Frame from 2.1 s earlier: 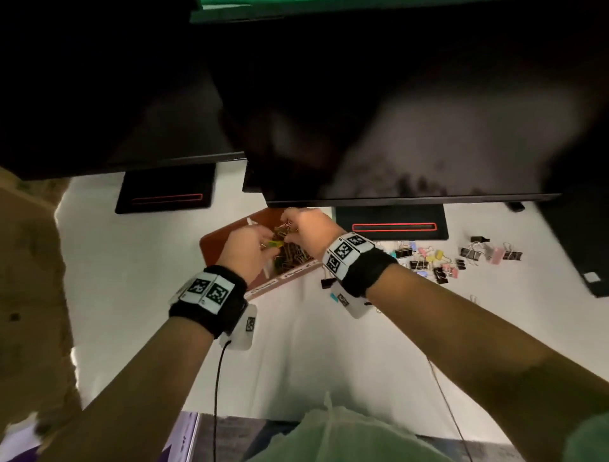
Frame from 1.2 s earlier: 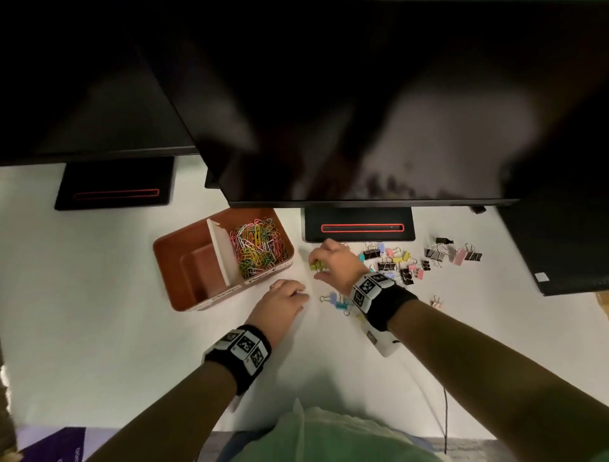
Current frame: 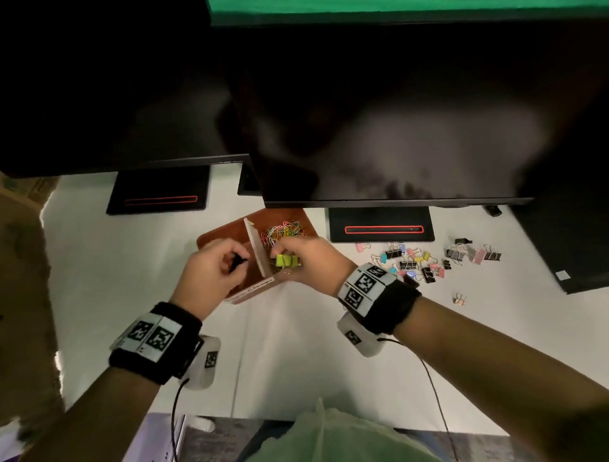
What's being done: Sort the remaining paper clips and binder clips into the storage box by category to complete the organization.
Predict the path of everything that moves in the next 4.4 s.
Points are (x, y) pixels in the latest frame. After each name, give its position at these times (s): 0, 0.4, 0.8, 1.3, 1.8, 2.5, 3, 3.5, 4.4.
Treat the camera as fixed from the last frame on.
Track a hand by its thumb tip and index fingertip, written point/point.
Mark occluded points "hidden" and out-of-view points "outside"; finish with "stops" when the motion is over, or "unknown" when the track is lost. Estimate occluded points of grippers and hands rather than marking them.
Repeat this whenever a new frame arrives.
yellow-green binder clip: (286, 260) (271, 257) (256, 254) stops
black binder clip: (236, 261) (238, 249) (265, 241) stops
bunch of black and blue binder clips: hidden hidden (396, 253) (373, 278) (364, 278) (232, 255) hidden hidden hidden
bunch of small pastel binder clips: hidden hidden (362, 302) (347, 296) (316, 302) (217, 256) hidden hidden hidden
bunch of pastel binder clips: hidden hidden hidden hidden hidden hidden (366, 302) (368, 312) (347, 304)
left hand: (245, 267)/(250, 260) (231, 250)/(245, 233) (358, 311)/(368, 289) (349, 299)/(354, 295) (317, 303)/(325, 300) (215, 261)/(223, 240) (351, 294)/(358, 286) (371, 324)/(379, 298) (350, 314)/(352, 301)
right hand: (280, 274)/(273, 258) (279, 259)/(277, 231) (386, 266)/(391, 242) (368, 291)/(363, 276) (357, 287)/(352, 280) (231, 267)/(231, 239) (353, 240)/(344, 236) (370, 260)/(355, 248) (374, 305)/(373, 296)

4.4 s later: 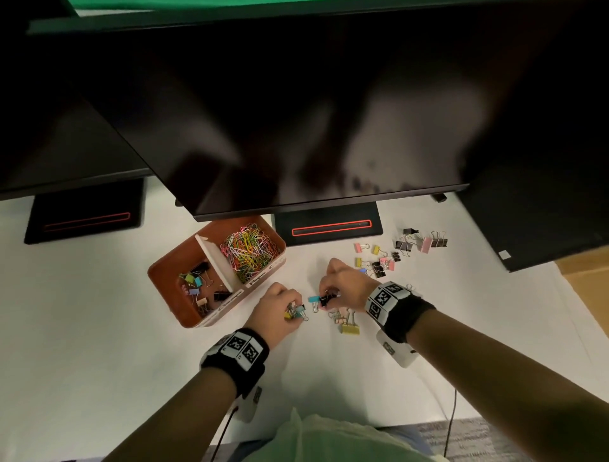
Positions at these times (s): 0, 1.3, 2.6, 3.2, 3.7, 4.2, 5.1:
bunch of pastel binder clips: (296, 311) (172, 287) hidden hidden hidden hidden hidden
bunch of black and blue binder clips: (324, 299) (185, 288) hidden hidden hidden hidden hidden
bunch of yellow and blue binder clips: hidden hidden (290, 320) (307, 305) (290, 305) (284, 305) (238, 303)
bunch of small yellow binder clips: hidden hidden hidden (344, 306) (331, 307) (319, 289) (304, 289)
left hand: (301, 321)/(302, 307) (162, 270)/(178, 264) (293, 323)/(302, 312) (307, 309)/(315, 296) (295, 312)/(297, 302) (292, 312)/(291, 302) (258, 312)/(254, 300)
right hand: (324, 309)/(323, 298) (193, 291)/(184, 275) (335, 315)/(332, 307) (341, 308)/(334, 297) (328, 314)/(326, 300) (317, 294)/(311, 284) (293, 296)/(285, 288)

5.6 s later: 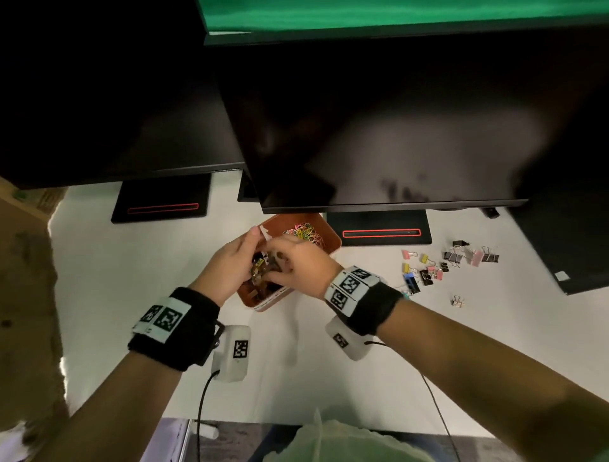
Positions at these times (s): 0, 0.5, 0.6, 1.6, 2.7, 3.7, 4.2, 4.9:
light blue binder clip: (367, 325) (367, 325) (366, 328) (337, 301) hidden hidden hidden hidden
bunch of black, blue and teal binder clips: (417, 281) (414, 282) (412, 283) (375, 287) hidden hidden hidden hidden
bunch of yellow and pink binder clips: hidden hidden hidden (409, 250) (405, 252) (382, 276) (369, 284) (362, 295)
bunch of pink and black binder clips: hidden hidden hidden (430, 260) (428, 260) (411, 280) (411, 280) (402, 290)
left hand: (256, 226)/(272, 234) (386, 328)/(377, 297) (382, 339)/(376, 302) (350, 304)/(347, 300) (396, 275)/(402, 251) (378, 285)/(380, 276) (369, 289)/(369, 285) (365, 299)/(361, 294)
right hand: (266, 276)/(263, 252) (413, 293)/(418, 262) (408, 296)/(413, 265) (373, 295)/(367, 283) (431, 281)/(416, 253) (407, 283)/(397, 277) (401, 288)/(397, 285) (399, 295)/(389, 298)

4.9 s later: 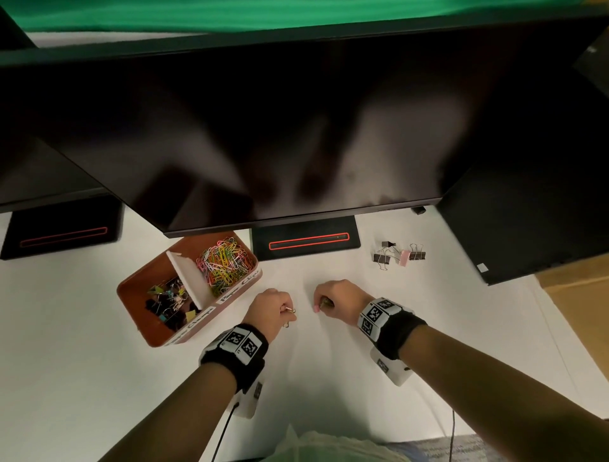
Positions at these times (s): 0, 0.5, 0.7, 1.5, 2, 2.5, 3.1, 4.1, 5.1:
bunch of yellow and pink binder clips: (287, 312) (179, 313) (139, 303) hidden hidden hidden hidden hidden hidden
bunch of pink and black binder clips: (324, 304) (248, 303) (156, 299) hidden hidden hidden hidden hidden hidden
bunch of black binder clips: (383, 255) (383, 255) (383, 255) (383, 255) (383, 255) (389, 258) (369, 265) (383, 280) (169, 288)
pink and black binder clip pair: (411, 255) (411, 255) (411, 255) (411, 255) (411, 255) (408, 258) (406, 263) (414, 271) (230, 268)
left hand: (293, 314)/(289, 309) (194, 306)/(193, 306) (137, 286)/(145, 299) (292, 314)/(296, 300) (323, 291)/(323, 291) (385, 272)/(399, 229) (366, 265)/(369, 254) (382, 285)/(376, 275) (156, 289)/(155, 293)
right hand: (327, 307)/(318, 311) (244, 307)/(237, 307) (158, 305)/(157, 296) (383, 316)/(377, 306) (403, 294)/(396, 290) (407, 271)/(401, 239) (407, 267)/(405, 264) (417, 272)/(414, 270) (224, 276)/(220, 270)

